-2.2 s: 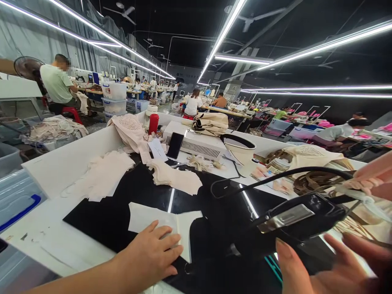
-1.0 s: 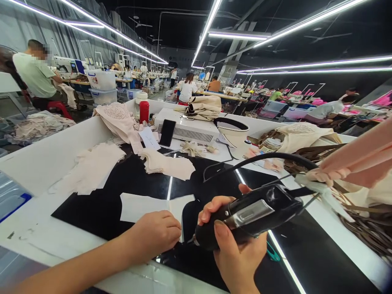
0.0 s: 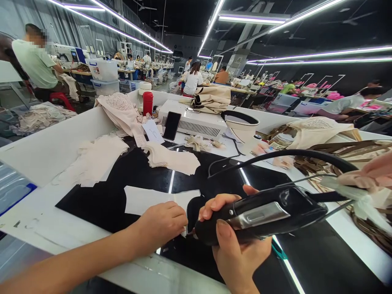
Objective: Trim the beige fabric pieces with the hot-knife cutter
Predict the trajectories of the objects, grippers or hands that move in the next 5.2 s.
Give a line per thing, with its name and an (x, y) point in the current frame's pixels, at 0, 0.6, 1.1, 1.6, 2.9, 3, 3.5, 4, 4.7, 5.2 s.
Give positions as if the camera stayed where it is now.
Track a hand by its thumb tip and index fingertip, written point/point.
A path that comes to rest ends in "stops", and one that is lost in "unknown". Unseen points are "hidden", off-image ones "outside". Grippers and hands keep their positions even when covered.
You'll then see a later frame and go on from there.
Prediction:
black hot-knife cutter: (258, 218) (259, 216) (257, 214) (258, 210) (256, 210) (256, 209) (258, 210) (253, 209) (281, 213) (280, 195)
pale beige fabric piece: (162, 205) (161, 204) (160, 204) (160, 204) (160, 204) (160, 205) (160, 204) (160, 205) (158, 212) (158, 213)
left hand: (184, 224)/(182, 229) (180, 230)/(184, 233) (180, 233)/(183, 233) (179, 235)/(185, 231) (179, 234)/(185, 232) (180, 234)/(185, 232) (180, 233)/(184, 233) (180, 233)/(185, 233) (171, 226)/(181, 227) (186, 211)/(190, 213)
right hand: (219, 211)/(246, 188) (220, 212)/(244, 189) (218, 210)/(244, 188) (218, 204)/(244, 184) (218, 203)/(244, 185) (217, 202)/(243, 185) (217, 203)/(245, 186) (215, 202)/(243, 185) (234, 208)/(260, 185) (240, 186)/(269, 173)

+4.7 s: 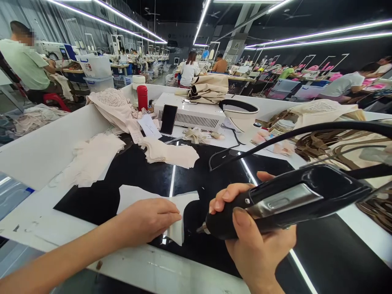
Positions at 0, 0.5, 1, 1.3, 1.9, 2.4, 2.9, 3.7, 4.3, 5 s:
black hot-knife cutter: (282, 202) (280, 183) (257, 171) (258, 170) (258, 167) (256, 166) (262, 173) (268, 180) (250, 175) (262, 177)
left hand: (172, 221)/(182, 221) (187, 205)/(191, 206) (191, 201)/(195, 198) (189, 206)/(196, 202) (190, 204)/(195, 204) (191, 202)/(197, 203) (191, 202)/(196, 204) (183, 210)/(189, 213) stops
right hand: (233, 199)/(259, 174) (238, 176)/(269, 161) (225, 166)/(253, 151) (226, 167)/(253, 154) (226, 163)/(251, 152) (224, 163)/(249, 151) (229, 168)/(255, 153) (232, 176)/(261, 159) (219, 170)/(244, 155) (227, 169)/(255, 154)

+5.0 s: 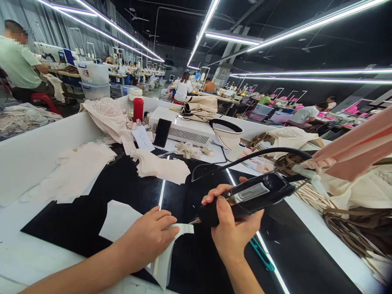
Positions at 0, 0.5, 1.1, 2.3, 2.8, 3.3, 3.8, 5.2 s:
black hot-knife cutter: (247, 199) (247, 199) (248, 206) (255, 220) (260, 232) (261, 239) (264, 242) (233, 221)
left hand: (171, 232)/(179, 232) (170, 232)/(178, 231) (172, 232)/(178, 232) (155, 233)/(176, 224) (155, 236)/(172, 231) (157, 235)/(171, 233) (179, 274)/(179, 242) (167, 270)/(171, 241)
right hand: (216, 190)/(241, 177) (217, 191)/(243, 178) (218, 199)/(240, 184) (217, 209)/(248, 196) (217, 217)/(251, 207) (215, 221)/(249, 210) (218, 223)/(251, 212) (195, 211)/(223, 197)

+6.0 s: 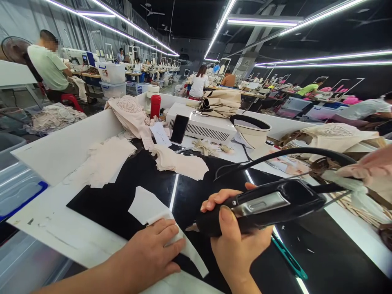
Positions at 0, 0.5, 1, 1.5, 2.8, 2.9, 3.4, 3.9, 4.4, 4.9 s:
black hot-knife cutter: (257, 208) (252, 206) (253, 208) (252, 208) (239, 204) (241, 202) (269, 210) (310, 244) (296, 244) (301, 248)
pale beige fabric piece: (164, 227) (164, 227) (163, 227) (163, 228) (162, 227) (163, 225) (159, 220) (159, 225) (159, 227) (159, 234)
left hand: (181, 264)/(186, 243) (182, 264)/(186, 242) (183, 262)/(185, 242) (183, 261)/(184, 245) (183, 260)/(182, 245) (184, 263)/(184, 243) (166, 225)/(171, 227) (177, 215)/(174, 213) (178, 216)/(174, 215) (177, 227)/(175, 235)
right hand: (217, 198)/(246, 186) (214, 198)/(239, 185) (214, 200)/(239, 186) (213, 200)/(239, 186) (209, 195)/(231, 181) (210, 196)/(233, 181) (234, 201)/(256, 188) (262, 227)/(288, 210) (250, 229)/(275, 211) (251, 234)/(276, 215)

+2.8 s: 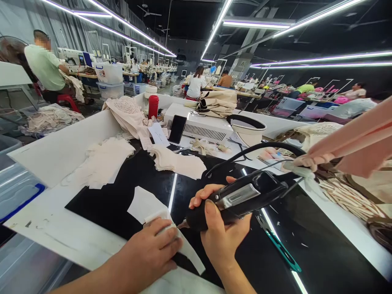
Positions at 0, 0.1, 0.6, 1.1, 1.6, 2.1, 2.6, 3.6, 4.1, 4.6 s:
black hot-knife cutter: (236, 201) (237, 199) (264, 206) (302, 237) (289, 237) (294, 241) (297, 242) (281, 227) (271, 221) (260, 211)
pale beige fabric piece: (162, 226) (162, 224) (159, 220) (159, 224) (158, 226) (158, 233) (158, 236) (156, 236) stops
left hand: (182, 258)/(181, 243) (183, 261)/(183, 241) (166, 224)/(170, 226) (176, 213)/(173, 212) (177, 215)/(173, 214) (177, 225)/(174, 234) (191, 253)/(195, 252) (184, 248)/(194, 250) (183, 249)/(194, 251) (183, 251)/(196, 251)
right hand: (207, 193)/(227, 179) (208, 194)/(229, 178) (231, 199)/(252, 185) (258, 222)/(282, 205) (246, 225)/(269, 206) (247, 229)/(271, 210) (246, 229)/(271, 210) (238, 215)/(262, 200) (229, 209)/(254, 194) (223, 204)/(247, 190)

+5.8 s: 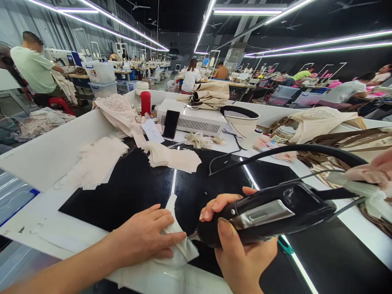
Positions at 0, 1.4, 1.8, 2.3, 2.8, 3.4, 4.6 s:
black hot-knife cutter: (263, 216) (239, 196) (240, 199) (242, 198) (242, 199) (233, 191) (225, 178)
left hand: (172, 254)/(184, 234) (179, 263)/(185, 236) (169, 217)/(179, 217) (166, 221)/(171, 221) (167, 239)/(175, 227) (169, 240)/(176, 227) (170, 242)/(176, 228)
right hand: (220, 209)/(244, 190) (204, 192)/(228, 177) (203, 194)/(228, 178) (204, 196)/(230, 179) (204, 194)/(229, 179) (200, 187)/(222, 173) (195, 174)/(216, 162)

